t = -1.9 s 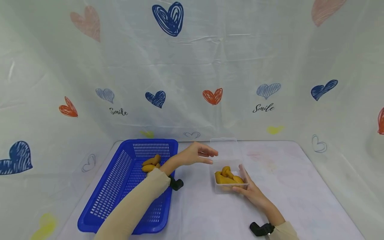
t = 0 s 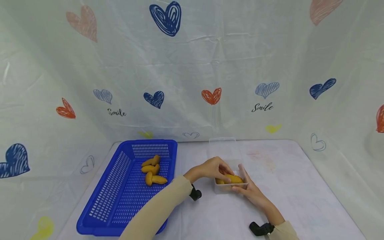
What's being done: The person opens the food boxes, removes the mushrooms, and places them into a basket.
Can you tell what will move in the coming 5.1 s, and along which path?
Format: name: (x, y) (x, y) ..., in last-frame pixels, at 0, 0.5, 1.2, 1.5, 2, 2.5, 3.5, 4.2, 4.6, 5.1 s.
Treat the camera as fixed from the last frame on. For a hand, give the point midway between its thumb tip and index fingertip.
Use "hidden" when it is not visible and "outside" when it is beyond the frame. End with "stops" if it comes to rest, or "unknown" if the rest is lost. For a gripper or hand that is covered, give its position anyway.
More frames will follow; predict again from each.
yellow toy mushroom: (230, 179) (227, 169) (193, 162) (178, 165) (159, 175) (154, 184) (153, 190) stops
left hand: (231, 180) (228, 169) (195, 160) (178, 164) (159, 174) (154, 183) (152, 189) (166, 163) (189, 154) (217, 160)

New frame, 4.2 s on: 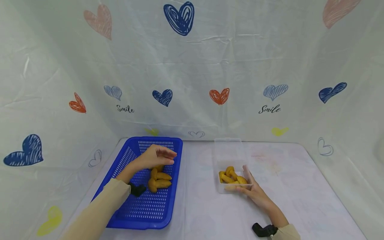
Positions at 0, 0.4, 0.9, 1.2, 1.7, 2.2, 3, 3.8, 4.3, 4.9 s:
yellow toy mushroom: (241, 180) (241, 180) (241, 180) (241, 180) (241, 180) (241, 180) (242, 180) (242, 176) (234, 166) (197, 154)
left hand: (172, 160) (195, 152) (223, 160) (232, 166) (243, 176) (242, 180) (243, 183) (245, 176) (236, 163) (198, 149)

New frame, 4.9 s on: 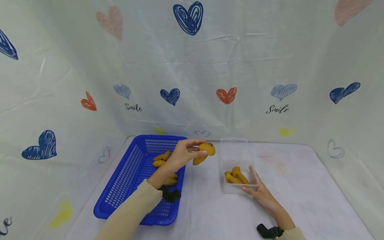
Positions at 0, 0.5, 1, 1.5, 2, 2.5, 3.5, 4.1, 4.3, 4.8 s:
yellow toy mushroom: (203, 153) (171, 150) (155, 155) (151, 159) stops
left hand: (205, 148) (170, 146) (153, 150) (149, 155) (147, 155) (147, 148) (200, 142) (230, 157) (237, 163) (243, 173)

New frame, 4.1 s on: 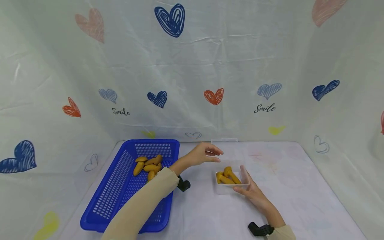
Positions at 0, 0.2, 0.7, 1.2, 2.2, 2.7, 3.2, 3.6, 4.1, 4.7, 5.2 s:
yellow toy mushroom: (232, 175) (232, 175) (232, 175) (234, 177) (233, 178) (235, 176) (232, 170) (223, 163) (197, 156) (159, 154) (144, 161)
left hand: (220, 158) (227, 163) (233, 173) (238, 180) (238, 183) (239, 180) (236, 171) (227, 163) (201, 155) (160, 151) (145, 158)

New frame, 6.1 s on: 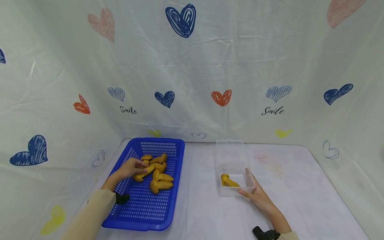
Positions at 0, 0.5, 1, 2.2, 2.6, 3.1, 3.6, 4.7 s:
left hand: (144, 171) (143, 172) (143, 167) (179, 147) (199, 150) (223, 165) (235, 179) (235, 189)

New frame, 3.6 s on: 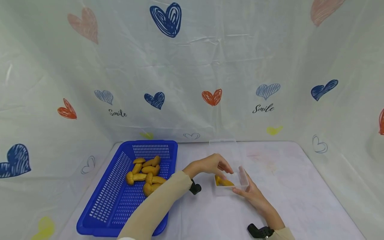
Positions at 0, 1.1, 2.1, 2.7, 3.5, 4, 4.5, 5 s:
yellow toy mushroom: (223, 181) (225, 182) (228, 181) (232, 174) (212, 164) (189, 167) (167, 175) (154, 185)
left hand: (228, 178) (229, 188) (234, 184) (237, 173) (217, 161) (193, 164) (170, 171) (155, 182)

